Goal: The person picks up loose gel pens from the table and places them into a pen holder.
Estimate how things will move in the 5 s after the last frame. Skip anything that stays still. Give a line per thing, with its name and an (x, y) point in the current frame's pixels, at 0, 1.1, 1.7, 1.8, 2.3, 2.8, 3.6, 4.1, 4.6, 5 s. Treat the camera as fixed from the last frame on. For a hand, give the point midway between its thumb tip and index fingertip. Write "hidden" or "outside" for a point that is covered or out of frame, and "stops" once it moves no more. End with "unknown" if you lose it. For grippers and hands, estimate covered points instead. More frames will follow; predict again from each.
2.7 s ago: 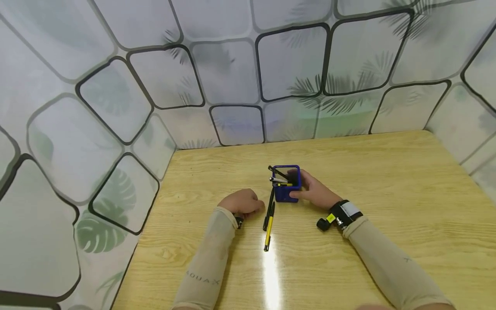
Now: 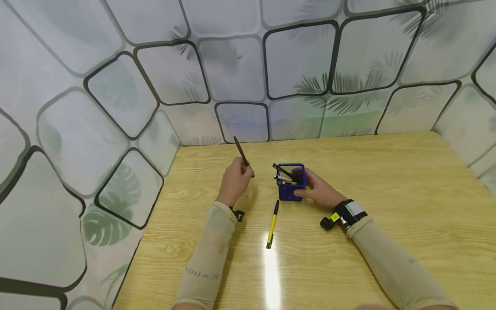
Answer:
black gel pen: (244, 157) (270, 168) (273, 170) (273, 170) (284, 175) stops
yellow and black gel pen: (273, 224) (273, 224) (273, 224) (273, 224) (273, 224) (273, 224) (273, 224) (272, 224) (249, 174) (256, 157)
left hand: (250, 165) (262, 166) (259, 160) (259, 159) (253, 152) (262, 169) (277, 215) (271, 224) (252, 178) (254, 157)

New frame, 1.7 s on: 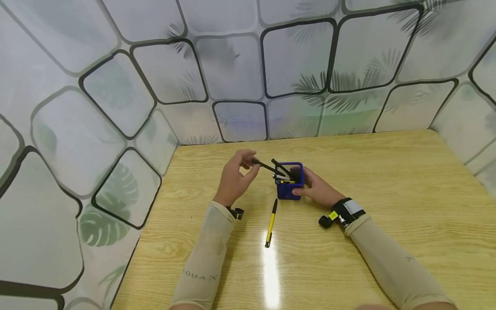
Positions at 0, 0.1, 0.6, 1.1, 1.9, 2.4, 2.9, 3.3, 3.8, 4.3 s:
black gel pen: (271, 169) (271, 169) (282, 175) stops
yellow and black gel pen: (271, 223) (271, 223) (271, 223) (271, 223) (272, 223) (271, 223) (247, 173) (254, 156) (265, 167) (267, 166)
left hand: (258, 159) (257, 158) (251, 151) (261, 169) (275, 214) (269, 223) (250, 177) (252, 156) (260, 166) (258, 161)

